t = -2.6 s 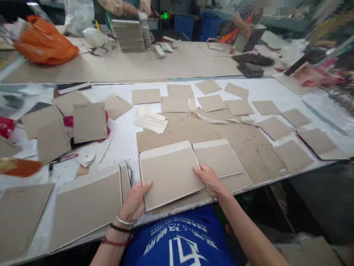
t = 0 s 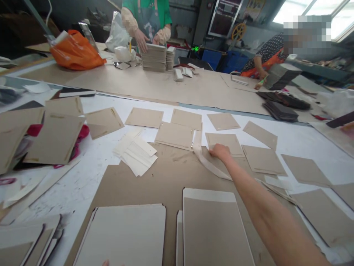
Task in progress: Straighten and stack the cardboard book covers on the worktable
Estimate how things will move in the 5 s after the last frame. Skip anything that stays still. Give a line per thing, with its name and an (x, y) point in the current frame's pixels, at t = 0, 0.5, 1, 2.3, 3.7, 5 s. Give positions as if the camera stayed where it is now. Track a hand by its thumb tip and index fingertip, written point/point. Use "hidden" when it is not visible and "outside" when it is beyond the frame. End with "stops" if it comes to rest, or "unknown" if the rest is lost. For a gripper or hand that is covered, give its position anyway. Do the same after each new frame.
brown cardboard sheet: (225, 144) (233, 128) hidden outside outside (115, 265)
right hand: (210, 151)/(216, 150) (247, 130)/(246, 133) unknown

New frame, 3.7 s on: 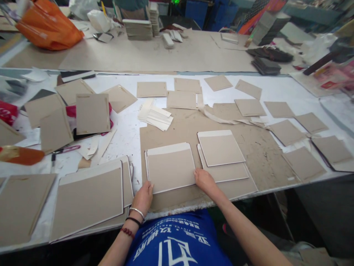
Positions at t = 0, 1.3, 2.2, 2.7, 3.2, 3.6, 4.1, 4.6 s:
left hand: (152, 185)/(152, 190) (151, 186)/(153, 190) (152, 185)/(151, 193) (152, 185)/(151, 192) (151, 187)/(156, 182) (170, 181)/(172, 173) (170, 181)/(174, 168) (161, 178)/(159, 166)
right hand: (195, 172)/(196, 175) (196, 173)/(195, 176) (195, 172)/(195, 175) (196, 173)/(195, 175) (197, 173)/(195, 175) (198, 174)/(195, 175) (177, 166)/(177, 155) (189, 159)/(188, 152)

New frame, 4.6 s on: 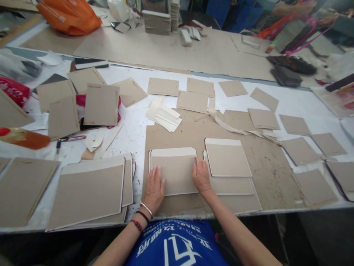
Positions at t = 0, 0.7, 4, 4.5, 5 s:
brown cardboard sheet: (174, 174) (174, 181) hidden (226, 145) (226, 145)
brown cardboard sheet: (263, 119) (263, 119) hidden (170, 172) (171, 175)
white cover panel: (173, 152) (174, 153) hidden (225, 130) (225, 130)
left hand: (163, 182)/(162, 169) (150, 176)/(154, 174) (162, 178)/(162, 172) (149, 183)/(150, 189) (151, 182)/(152, 188)

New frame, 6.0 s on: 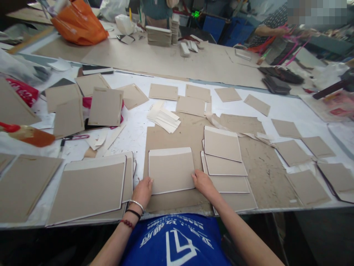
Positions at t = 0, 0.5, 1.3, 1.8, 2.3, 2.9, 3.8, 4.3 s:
left hand: (152, 180)/(152, 185) (151, 180)/(152, 184) (151, 180)/(151, 185) (151, 180)/(152, 185) (151, 180)/(152, 185) (152, 180)/(150, 185) (170, 192)/(168, 174) (170, 191)/(168, 174)

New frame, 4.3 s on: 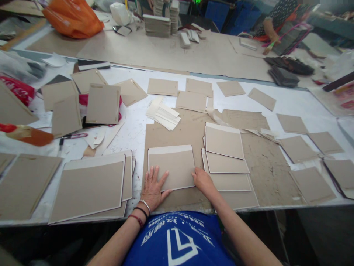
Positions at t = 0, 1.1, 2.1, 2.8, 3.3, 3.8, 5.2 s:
left hand: (169, 189)/(168, 172) (151, 178)/(160, 171) (153, 188)/(161, 174) (153, 187)/(160, 174) (159, 187)/(162, 174) (158, 186)/(162, 173) (141, 169)/(145, 167)
right hand: (194, 174)/(194, 174) (193, 174)/(194, 174) (194, 173)/(194, 174) (193, 173)/(194, 174) (193, 174)/(196, 175) (174, 165)/(174, 152) (192, 163)/(189, 165)

